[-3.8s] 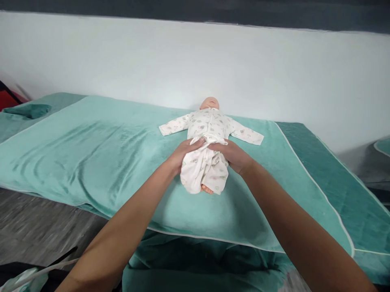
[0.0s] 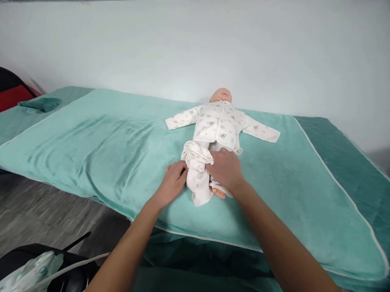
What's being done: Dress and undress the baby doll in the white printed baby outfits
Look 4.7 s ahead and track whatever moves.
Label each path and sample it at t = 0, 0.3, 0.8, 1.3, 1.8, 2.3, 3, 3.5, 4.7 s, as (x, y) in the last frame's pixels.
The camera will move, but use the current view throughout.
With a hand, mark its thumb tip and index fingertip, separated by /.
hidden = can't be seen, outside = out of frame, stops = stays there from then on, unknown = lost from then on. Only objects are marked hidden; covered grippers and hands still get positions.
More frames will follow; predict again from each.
white printed baby pants: (199, 172) (200, 171) (201, 164) (210, 166) (212, 171) (212, 171) (212, 171) (211, 172) (212, 166)
white printed baby shirt: (218, 123) (218, 123) (218, 123) (218, 123) (218, 117) (222, 114) (247, 131) stops
left hand: (189, 167)/(187, 175) (187, 162)/(187, 167) (188, 148)/(187, 149) (195, 131)/(196, 134) (205, 144)/(212, 135) (198, 118)/(198, 124) (164, 126)/(164, 129) (198, 144)/(196, 146) (195, 145)/(192, 149)
right hand: (209, 159)/(209, 162) (210, 162)/(211, 165) (211, 154)/(212, 156) (224, 142)/(223, 152) (220, 142)/(220, 139) (235, 131)/(238, 134) (282, 157)/(282, 154) (232, 160)/(233, 162) (231, 139)/(235, 144)

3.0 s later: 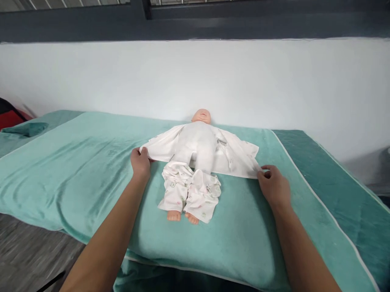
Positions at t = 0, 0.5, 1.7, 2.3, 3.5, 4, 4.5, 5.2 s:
white printed baby pants: (190, 191) (189, 193) (190, 186) (193, 183) stops
left hand: (145, 146)/(145, 149) (176, 164)/(175, 165) (173, 165)/(170, 169) (175, 150)/(174, 153) (181, 166)/(184, 162) (184, 168)/(187, 161) (173, 157)/(173, 156) (182, 151)/(177, 154)
right hand: (260, 172)/(260, 168) (208, 179)/(210, 181) (209, 157)/(213, 162) (210, 153)/(214, 159) (200, 171)/(208, 169) (203, 166)/(208, 164) (215, 154)/(215, 155) (214, 152)/(212, 147)

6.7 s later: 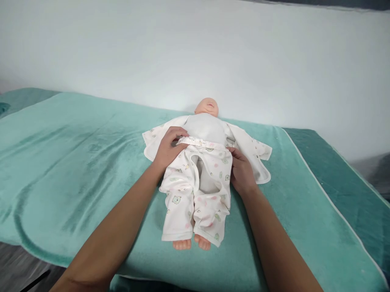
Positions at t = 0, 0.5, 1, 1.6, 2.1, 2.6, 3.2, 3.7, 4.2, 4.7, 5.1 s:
left hand: (187, 143)/(188, 137) (192, 142)/(193, 138) (194, 123)/(190, 131) (191, 124)/(185, 134) (188, 136)/(179, 144) (186, 140)/(180, 141) (186, 134)/(182, 139) (188, 131)/(185, 136) (186, 129)/(179, 139) (185, 130)/(180, 134) (188, 133)/(186, 132)
right hand: (224, 153)/(224, 151) (221, 151)/(222, 151) (222, 137)/(222, 144) (227, 134)/(226, 142) (218, 151)/(221, 150) (220, 145)/(220, 147) (216, 144)/(224, 143) unknown

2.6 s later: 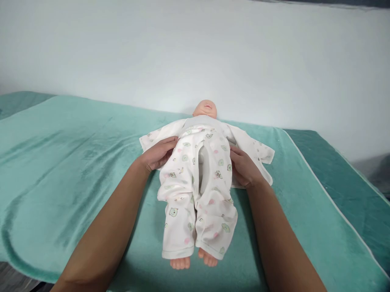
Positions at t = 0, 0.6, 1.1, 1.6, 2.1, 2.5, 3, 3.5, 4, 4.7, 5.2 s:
left hand: (185, 145)/(179, 146) (185, 139)/(180, 144) (187, 136)/(184, 141) (185, 134)/(178, 144) (183, 135)/(179, 139) (187, 137)/(185, 137) (190, 126)/(185, 130) (196, 124)/(195, 125) (194, 116)/(191, 119) (191, 118)/(189, 120) (195, 120)/(202, 120)

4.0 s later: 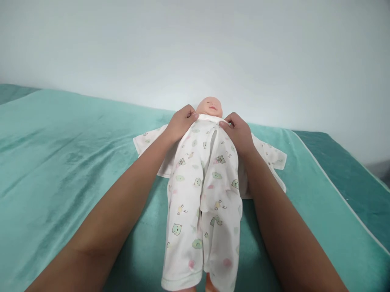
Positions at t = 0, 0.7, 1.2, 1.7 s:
left hand: (196, 115)/(193, 119) (193, 117)/(190, 120) (197, 120)/(206, 120) (194, 129)/(205, 122)
right hand: (221, 123)/(227, 128) (221, 120)/(223, 126) (219, 122)/(216, 120) (221, 126)/(213, 120)

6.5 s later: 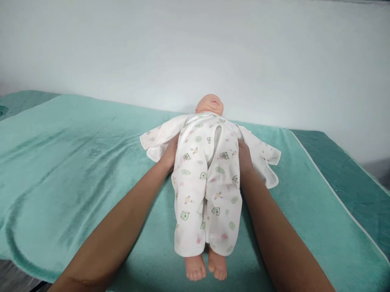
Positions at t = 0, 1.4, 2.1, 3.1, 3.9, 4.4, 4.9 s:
baby doll: (208, 146) (204, 155) stops
white printed baby pants: (207, 182) (204, 180) (199, 184) (195, 190) (197, 206) stops
white printed baby shirt: (253, 149) (253, 149) (253, 149) (253, 149) (253, 149) (253, 149) (242, 159)
left hand: (188, 134)/(193, 135) (189, 123)/(192, 122) (179, 144)/(184, 140) (185, 160)/(190, 158) (182, 176)/(186, 174) (155, 211)/(166, 204) (151, 157)/(145, 149)
right hand: (225, 138)/(223, 141) (218, 122)/(213, 121) (200, 252)/(189, 239) (239, 266)/(234, 272) (228, 188)/(221, 182) (235, 181)/(235, 180) unknown

